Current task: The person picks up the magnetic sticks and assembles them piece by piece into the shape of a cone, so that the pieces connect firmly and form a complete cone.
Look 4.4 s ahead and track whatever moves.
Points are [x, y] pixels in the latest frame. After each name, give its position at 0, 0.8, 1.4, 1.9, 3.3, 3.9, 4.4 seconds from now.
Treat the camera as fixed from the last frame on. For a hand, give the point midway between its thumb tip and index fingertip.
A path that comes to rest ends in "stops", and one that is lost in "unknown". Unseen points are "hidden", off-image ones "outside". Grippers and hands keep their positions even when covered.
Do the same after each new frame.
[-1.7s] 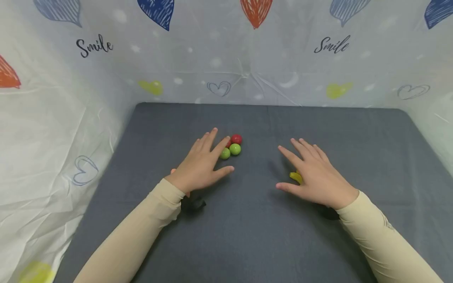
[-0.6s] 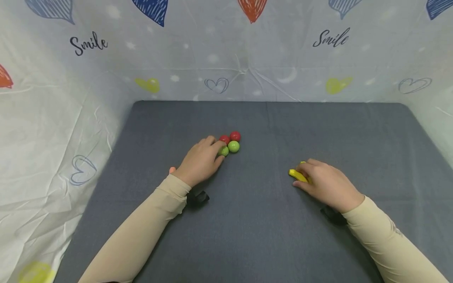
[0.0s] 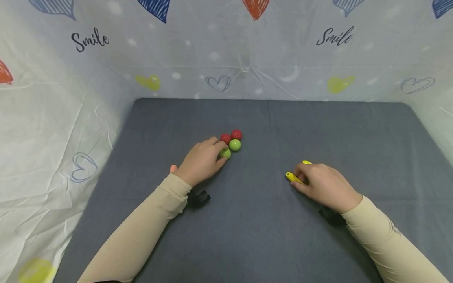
green magnetic ball: [226, 153] [231, 162] [233, 163] [240, 172] [252, 199] [258, 199] [260, 197]
yellow curved magnetic stick: [294, 178] [286, 179] [277, 182] [259, 184] [254, 182] [249, 186] [248, 186]
left hand: [225, 156] [230, 164] [234, 165] [241, 174] [246, 199] [253, 191] [248, 186]
right hand: [292, 182] [284, 180] [275, 185] [258, 189] [253, 188] [252, 189] [260, 183]

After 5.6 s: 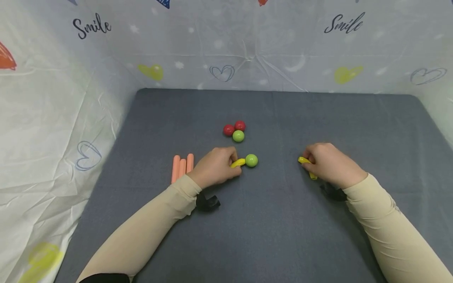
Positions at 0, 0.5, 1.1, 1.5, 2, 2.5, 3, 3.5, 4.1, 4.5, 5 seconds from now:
green magnetic ball: [251, 160] [251, 160] [249, 159] [246, 160] [235, 161] [232, 162] [231, 162] [232, 162] [232, 161] [232, 161] [230, 169]
green magnetic ball: [239, 136] [239, 136] [239, 136] [239, 136] [239, 136] [239, 136] [236, 135] [238, 140] [266, 151] [262, 160] [260, 162]
yellow curved magnetic stick: [238, 163] [238, 163] [234, 163] [230, 175] [226, 182] [228, 184] stops
yellow curved magnetic stick: [306, 163] [281, 165] [264, 163] [260, 160] [249, 158] [246, 156] stops
right hand: [300, 164] [277, 166] [260, 164] [254, 162] [242, 161] [239, 138] [236, 140] [238, 145] [263, 153] [259, 163] [256, 165]

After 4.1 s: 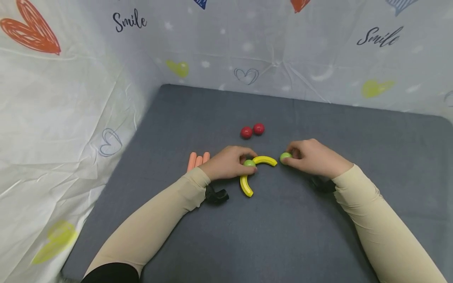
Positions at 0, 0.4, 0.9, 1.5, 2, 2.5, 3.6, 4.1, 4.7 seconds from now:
green magnetic ball: [249, 164] [249, 164] [247, 173] [242, 180] [243, 180] [243, 180] [247, 193] [241, 203] [243, 203]
green magnetic ball: [285, 158] [280, 167] [278, 168] [271, 169] [270, 166] [271, 165] [265, 166] [246, 167] [239, 171]
yellow curved magnetic stick: [245, 186] [245, 186] [244, 190] [243, 201] [248, 200] [248, 200] [261, 210] [259, 213] [263, 208]
yellow curved magnetic stick: [265, 160] [265, 160] [264, 162] [256, 166] [256, 164] [256, 163] [247, 178] [234, 187] [232, 187]
yellow curved magnetic stick: [338, 172] [338, 172] [338, 172] [338, 172] [338, 172] [329, 171] [281, 167] [260, 165] [253, 161]
left hand: [256, 165] [256, 164] [255, 165] [252, 170] [251, 168] [251, 168] [251, 173] [248, 170] [241, 170]
right hand: [282, 160] [278, 169] [274, 171] [285, 166] [322, 161] [318, 172] [271, 168] [256, 164] [255, 129]

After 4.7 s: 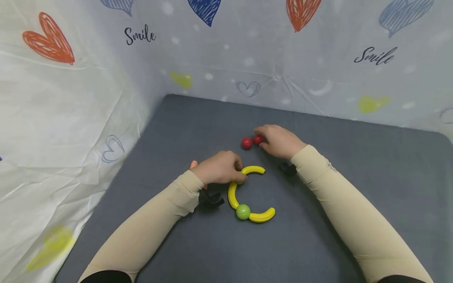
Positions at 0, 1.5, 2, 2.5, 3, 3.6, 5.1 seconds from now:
green magnetic ball: [243, 211] [245, 215] [245, 215] [255, 220] [260, 223] [258, 213] [238, 187]
green magnetic ball: [240, 179] [237, 183] [236, 184] [238, 190] [240, 194] [250, 179] [267, 180]
red magnetic ball: [258, 140] [265, 174] [265, 173] [269, 181] [274, 191] [282, 190] [260, 213]
yellow curved magnetic stick: [263, 217] [265, 216] [263, 217] [268, 213] [274, 215] [275, 212] [241, 206]
yellow curved magnetic stick: [232, 195] [231, 200] [231, 200] [236, 208] [240, 213] [245, 197] [251, 176]
yellow curved magnetic stick: [253, 169] [252, 170] [251, 169] [255, 176] [260, 183] [268, 178] [273, 201]
pink straight magnetic stick: [208, 165] [208, 165] [208, 165] [208, 165] [208, 165] [208, 173] [267, 173]
left hand: [242, 178] [251, 172] [248, 173] [250, 179] [256, 186] [209, 169] [268, 173]
right hand: [256, 139] [263, 177] [275, 216] [272, 210] [274, 198] [278, 193] [269, 177]

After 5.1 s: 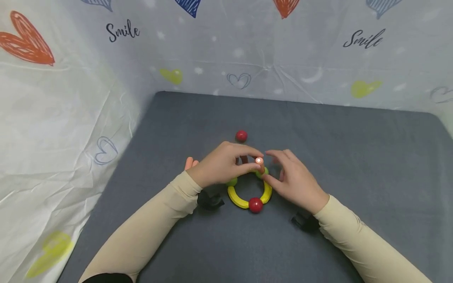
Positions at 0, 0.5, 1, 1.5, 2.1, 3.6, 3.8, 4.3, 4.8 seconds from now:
green magnetic ball: [232, 181] [233, 178] [236, 175] [237, 175] [237, 175] [247, 166] [251, 167] [251, 168] [272, 165]
green magnetic ball: [262, 172] [268, 174] [268, 179] [269, 179] [269, 178] [263, 195] [258, 200] [258, 201] [255, 192]
red magnetic ball: [256, 205] [255, 206] [252, 206] [252, 206] [252, 206] [227, 191] [226, 187] [225, 186] [240, 162]
yellow curved magnetic stick: [236, 199] [236, 198] [235, 195] [236, 194] [236, 194] [233, 173] [238, 167] [234, 170] [256, 157]
yellow curved magnetic stick: [245, 169] [248, 170] [253, 170] [254, 169] [254, 169] [259, 175] [259, 176] [262, 178] [269, 182]
yellow curved magnetic stick: [268, 192] [269, 193] [269, 198] [269, 198] [269, 198] [244, 203] [238, 202] [239, 202] [239, 180]
pink straight magnetic stick: [260, 165] [260, 167] [267, 167] [271, 168] [274, 168] [263, 187] [258, 191] [260, 191] [257, 180]
pink straight magnetic stick: [195, 164] [197, 167] [198, 170] [224, 166] [241, 161] [251, 156] [255, 157] [255, 158] [277, 156]
pink straight magnetic stick: [189, 164] [189, 164] [189, 164] [189, 164] [189, 164] [189, 164] [189, 164] [184, 167] [180, 170]
left hand: [261, 165] [229, 157] [198, 170] [226, 166] [239, 164] [245, 168] [248, 167] [227, 152] [180, 166]
right hand: [263, 169] [259, 176] [265, 178] [267, 180] [268, 180] [260, 201] [262, 204] [261, 196] [261, 192]

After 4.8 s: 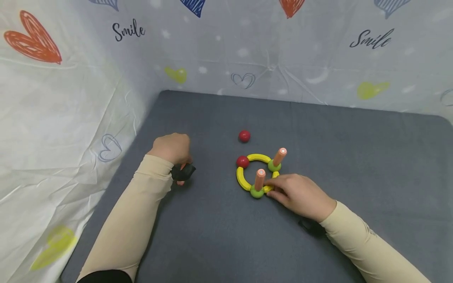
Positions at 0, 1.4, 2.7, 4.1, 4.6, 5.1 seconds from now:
green magnetic ball: [275, 166] [271, 182] stops
green magnetic ball: [257, 192] [243, 201] stops
red magnetic ball: [244, 136] [244, 136] [244, 136] [244, 142] [243, 147] [246, 148]
yellow curved magnetic stick: [259, 157] [258, 168] stops
yellow curved magnetic stick: [272, 182] [266, 195] [262, 200] stops
yellow curved magnetic stick: [241, 180] [234, 185] stops
pink straight magnetic stick: [260, 180] [245, 190] stops
pink straight magnetic stick: [280, 156] [274, 174] stops
pink straight magnetic stick: [183, 171] [247, 154] [241, 158] [239, 160] [238, 161] [242, 157]
left hand: [183, 165] [245, 157] [240, 169] [241, 168] [243, 165] [244, 160]
right hand: [264, 192] [259, 203] [269, 140] [242, 144] [241, 150] [264, 160]

